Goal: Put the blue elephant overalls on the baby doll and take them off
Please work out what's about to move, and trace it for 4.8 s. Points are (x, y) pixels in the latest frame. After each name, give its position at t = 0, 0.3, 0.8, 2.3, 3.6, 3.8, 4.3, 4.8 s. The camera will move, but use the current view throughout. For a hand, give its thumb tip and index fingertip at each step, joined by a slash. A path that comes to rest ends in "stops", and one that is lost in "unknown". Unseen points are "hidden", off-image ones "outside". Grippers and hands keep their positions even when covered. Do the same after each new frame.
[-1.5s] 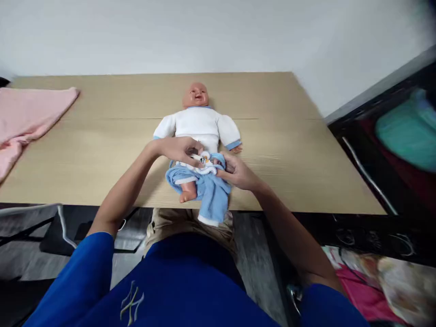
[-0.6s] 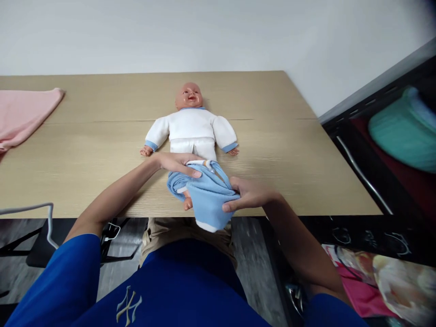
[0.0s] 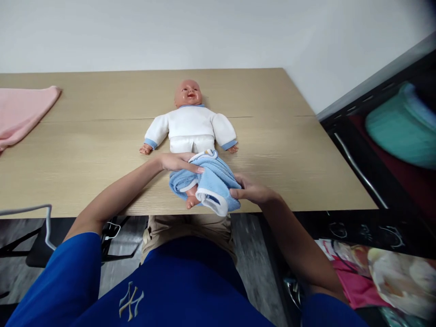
blue elephant overalls: (208, 180) (209, 180) (214, 185) (211, 186) (210, 173) (206, 179) (198, 172) (195, 158)
left hand: (205, 173)/(207, 178) (213, 177)/(209, 179) (210, 181)/(208, 172) (209, 181)/(214, 166) (212, 186)/(208, 170) (212, 182)/(204, 167) (180, 169)/(180, 162) (183, 141)/(176, 141)
right hand: (227, 194)/(213, 191) (227, 186)/(210, 177) (218, 184)/(219, 176) (220, 193)/(223, 181) (220, 179)/(220, 165) (224, 177)/(224, 171) (212, 155)/(216, 154) (208, 138)/(213, 140)

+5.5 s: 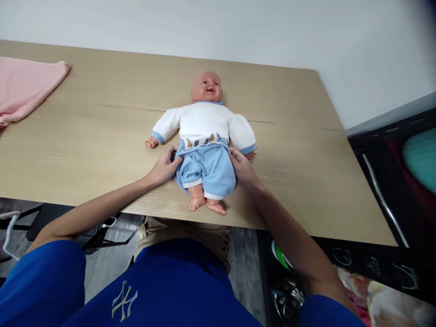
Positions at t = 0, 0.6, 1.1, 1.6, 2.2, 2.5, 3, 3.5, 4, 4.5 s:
baby doll: (204, 133) (204, 133) (206, 136) (206, 137) stops
blue elephant overalls: (206, 164) (205, 157) (205, 154) (206, 156) (202, 157) (202, 158) (206, 151) (206, 157) (205, 151) (204, 153)
left hand: (187, 156)/(182, 153) (189, 136)/(182, 139) (186, 131)/(180, 136) (183, 140)/(178, 142) (180, 135)/(178, 137) (178, 152)/(181, 140) (184, 135)/(183, 136) (177, 136)/(176, 139) (185, 119)/(180, 122) (181, 125)/(176, 132)
right hand: (224, 152)/(222, 155) (218, 140)/(224, 141) (232, 135)/(232, 143) (233, 140)/(234, 146) (230, 152)/(224, 147) (224, 162)/(225, 156) (232, 135)/(230, 140) (236, 143)/(234, 145) (225, 126)/(225, 131) (233, 135)/(232, 140)

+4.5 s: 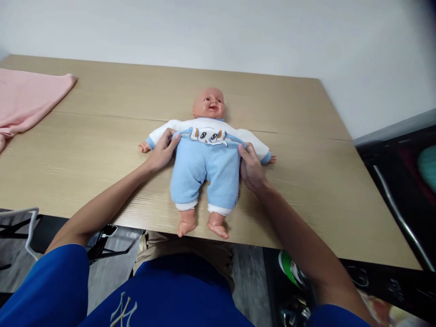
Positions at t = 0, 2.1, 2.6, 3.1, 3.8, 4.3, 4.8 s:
left hand: (183, 137)/(178, 142) (175, 128)/(188, 135) (184, 135)/(182, 139) (180, 130)/(178, 138) (176, 133)/(176, 139) (175, 148)/(174, 150) (164, 127)/(166, 133)
right hand: (236, 146)/(235, 151) (243, 147)/(252, 160) (244, 152)/(247, 158) (231, 145)/(234, 150) (172, 139)/(163, 139) (185, 126)/(174, 121) (183, 133)/(191, 132)

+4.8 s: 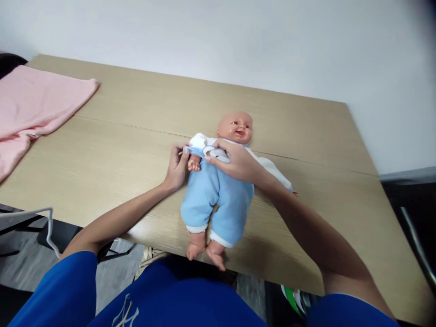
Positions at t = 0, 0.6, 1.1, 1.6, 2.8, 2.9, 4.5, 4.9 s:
baby doll: (223, 178) (223, 172) stops
blue elephant overalls: (219, 192) (218, 185) (221, 184) (220, 182) (222, 188) (220, 188) stops
left hand: (186, 148)/(185, 150) (197, 131)/(193, 138) unknown
right hand: (204, 156)/(212, 154) (210, 140)/(216, 142) (221, 136)/(227, 141) (225, 134)/(234, 142) (274, 194)/(284, 180) (285, 186)/(304, 175) unknown

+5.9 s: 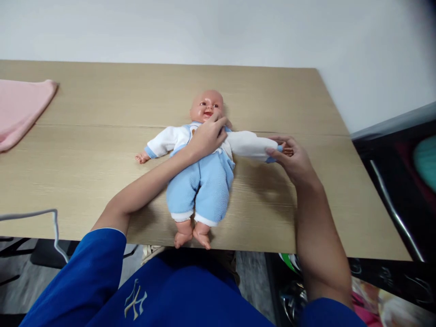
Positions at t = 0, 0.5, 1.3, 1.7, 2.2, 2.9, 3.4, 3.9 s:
left hand: (222, 130)/(229, 129) (228, 137)/(228, 135) (177, 153)/(175, 153) (179, 151)/(175, 156) (178, 149)/(176, 154) (193, 230)/(177, 196) (187, 240)/(177, 212) (213, 245)/(220, 216)
right hand: (263, 149)/(269, 142) (261, 144)/(269, 142) (238, 156)/(239, 158) (232, 156)/(236, 157) (229, 154)/(234, 154) (203, 235)/(200, 204) (196, 240)/(197, 220) (215, 239)/(231, 218)

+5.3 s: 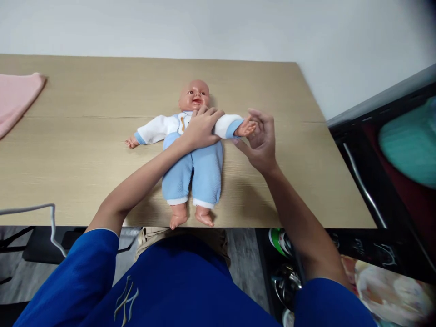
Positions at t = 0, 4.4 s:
baby doll: (194, 143) (151, 127)
blue elephant overalls: (193, 160) (146, 146)
left hand: (225, 136)/(224, 121) (125, 212)/(123, 221)
right hand: (230, 141)/(245, 115) (195, 158)/(194, 154)

